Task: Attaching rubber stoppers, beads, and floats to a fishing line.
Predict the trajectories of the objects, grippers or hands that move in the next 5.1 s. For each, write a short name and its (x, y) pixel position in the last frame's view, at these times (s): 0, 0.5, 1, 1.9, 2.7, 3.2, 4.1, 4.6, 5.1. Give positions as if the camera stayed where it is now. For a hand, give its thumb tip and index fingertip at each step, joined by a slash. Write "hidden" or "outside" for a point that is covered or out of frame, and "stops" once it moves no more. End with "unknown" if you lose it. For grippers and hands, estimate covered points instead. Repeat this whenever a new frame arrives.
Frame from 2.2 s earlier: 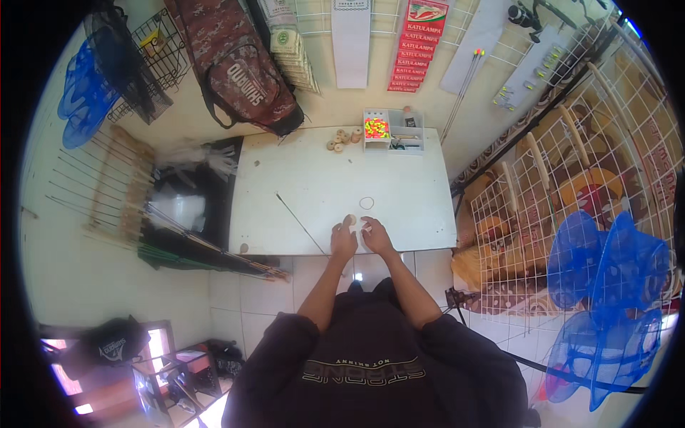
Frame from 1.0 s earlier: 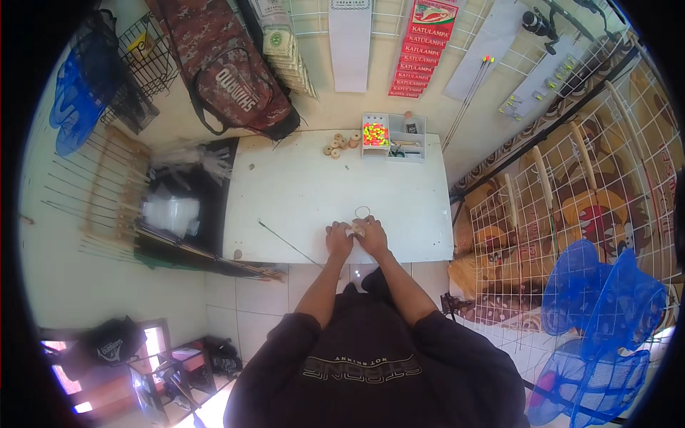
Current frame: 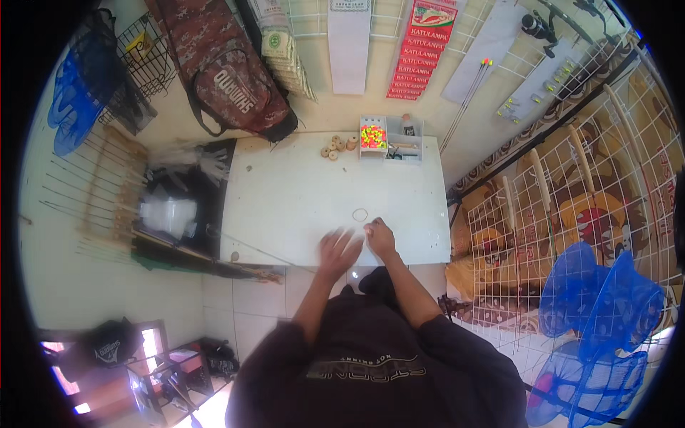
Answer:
small wooden line spool: (368, 228) (370, 229) hidden hidden (364, 236) (366, 238) (374, 243) stops
thin dark fishing rod: (268, 255) (342, 254) (342, 254) (357, 230) (333, 243) (332, 249) (329, 256) (328, 245) (328, 245)
left hand: (340, 239)/(333, 236) (283, 245)/(268, 219) (335, 244)/(311, 215) (361, 242)/(359, 230) (337, 238)/(344, 234) (337, 244)/(343, 236) (348, 269)/(336, 266) (372, 260)/(362, 241) (372, 249)/(369, 235)
right hand: (369, 233)/(364, 229) (371, 232)/(367, 230) (367, 236)/(363, 233) (356, 233)/(356, 229) (366, 238)/(362, 232) (366, 243)/(364, 234) (368, 249)/(370, 236) (372, 250)/(372, 236) (372, 244)/(373, 231)

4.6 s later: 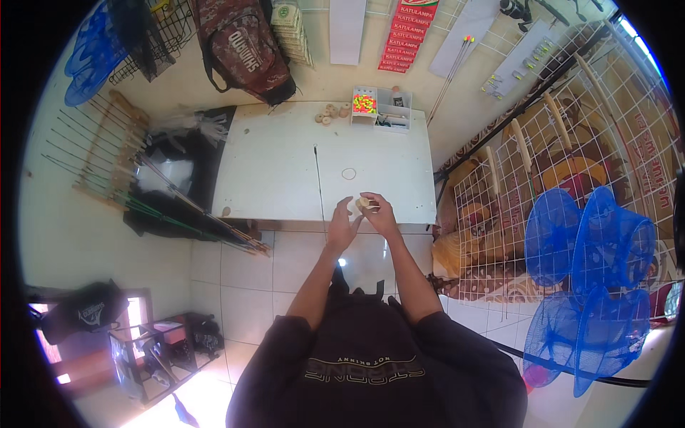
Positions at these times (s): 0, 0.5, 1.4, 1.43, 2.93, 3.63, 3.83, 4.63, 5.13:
small wooden line spool: (364, 203) (364, 199) (376, 185) (377, 184) (378, 195) (385, 191) (384, 188) (375, 182) (371, 176)
left hand: (360, 218)/(352, 198) (362, 209)/(358, 196) (364, 196)/(366, 190) (364, 194)/(366, 189) (361, 186)/(365, 186) (355, 183)/(358, 182) (351, 182)/(354, 182) (368, 196)/(368, 177) (367, 189)/(368, 172)
right hand: (361, 208)/(362, 195) (362, 202)/(363, 190) (373, 188)/(375, 179) (374, 188)/(376, 179) (371, 200)/(375, 190) (373, 195)/(378, 185) (374, 192)/(380, 181) (370, 190)/(370, 176) (372, 184)/(372, 171)

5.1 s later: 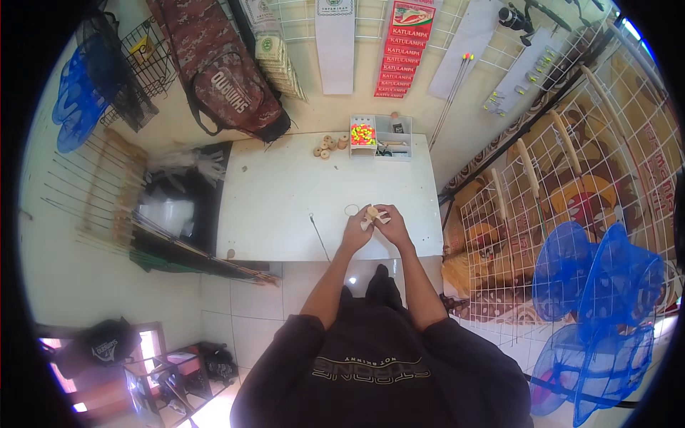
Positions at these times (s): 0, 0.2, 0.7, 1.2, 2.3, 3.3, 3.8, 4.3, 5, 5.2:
left hand: (370, 223)/(369, 206) (371, 220)/(370, 203) (362, 216)/(359, 200) (362, 224)/(359, 210) (365, 175)/(361, 162) (364, 168)/(357, 155) (362, 168)/(355, 154) (361, 168)/(354, 154) (369, 162)/(367, 152) (376, 162)/(376, 156)
right hand: (375, 219)/(374, 205) (373, 216)/(373, 203) (369, 213)/(373, 202) (375, 220)/(376, 206) (380, 172)/(380, 163) (370, 155)/(368, 149) (365, 152)/(362, 148) (362, 152)/(361, 148) (375, 156)/(375, 151) (380, 159)/(380, 154)

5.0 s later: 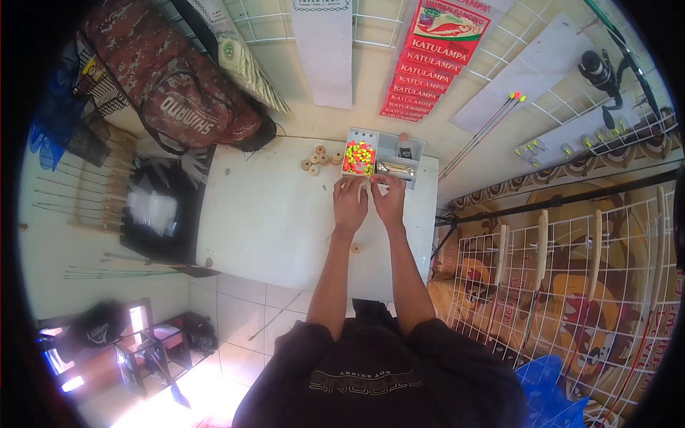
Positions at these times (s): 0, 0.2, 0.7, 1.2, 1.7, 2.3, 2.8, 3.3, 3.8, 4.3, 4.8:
small pink float bead: (372, 179) (377, 188) (379, 210) (377, 238) (366, 266) (328, 344) (291, 359) (256, 310) (267, 295) (270, 283) (262, 287)
left hand: (363, 190)/(363, 177) (370, 195)/(372, 186) (377, 214)/(379, 207) (373, 242)/(376, 233) (363, 272)/(366, 262) (325, 345)/(326, 335) (292, 359)/(291, 351) (256, 316)/(256, 304) (265, 301)/(264, 286) (265, 290)/(267, 278) (259, 289)/(256, 273)
right hand: (372, 183)/(374, 177) (376, 190)/(378, 184) (382, 213)/(384, 207) (377, 245)/(379, 237) (370, 274)/(369, 268) (332, 353)/(328, 350) (298, 370)/(293, 365) (282, 330)/(282, 326) (283, 317)/(281, 310) (278, 302)/(276, 297) (265, 297)/(266, 289)

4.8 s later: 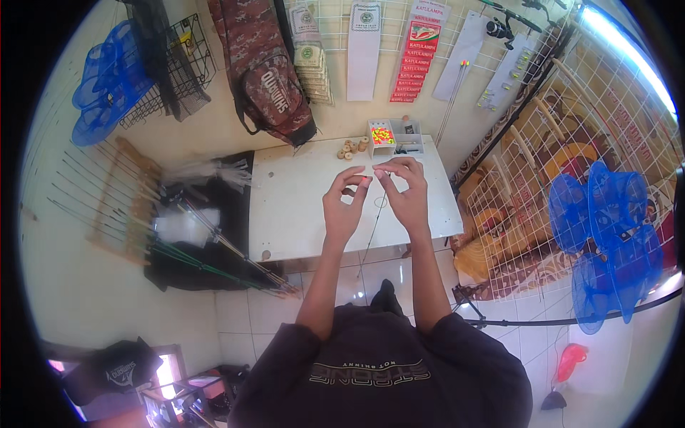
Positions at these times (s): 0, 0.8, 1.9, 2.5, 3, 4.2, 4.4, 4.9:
small pink float bead: (369, 179) (364, 171) (359, 177) (359, 183) (359, 183) (355, 182) stops
thin dark fishing rod: (374, 227) (370, 230) (371, 235) (368, 237) (367, 238) stops
left hand: (367, 181)/(363, 169) (361, 175)/(361, 170) (357, 181)/(354, 175) (360, 185)/(354, 182) (359, 186)/(354, 181) (353, 186)/(352, 180) stops
right hand: (378, 175)/(378, 168) (373, 172)/(373, 167) (369, 181)/(372, 176) (367, 186)/(371, 182) (366, 186)/(369, 182) (361, 186)/(361, 176) (361, 184)/(360, 174) (360, 180)/(359, 172)

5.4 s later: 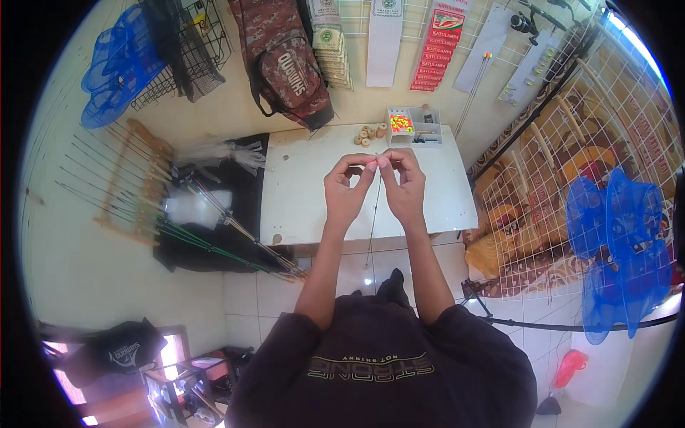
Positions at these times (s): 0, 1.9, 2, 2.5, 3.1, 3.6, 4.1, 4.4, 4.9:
small pink float bead: (376, 162) (372, 151) (372, 151) (372, 151) (368, 149) stops
left hand: (373, 166)/(371, 158) (368, 156)/(366, 151) (371, 157)/(369, 151) (370, 158)/(367, 150) (367, 155)/(365, 149) stops
right hand: (380, 161)/(381, 159) (405, 162)/(403, 154) (423, 156)/(423, 136) (384, 156)/(383, 149) (384, 177)/(383, 175) (393, 167)/(393, 165) (405, 143)/(404, 140) (416, 139)/(413, 137) (392, 173)/(391, 173)

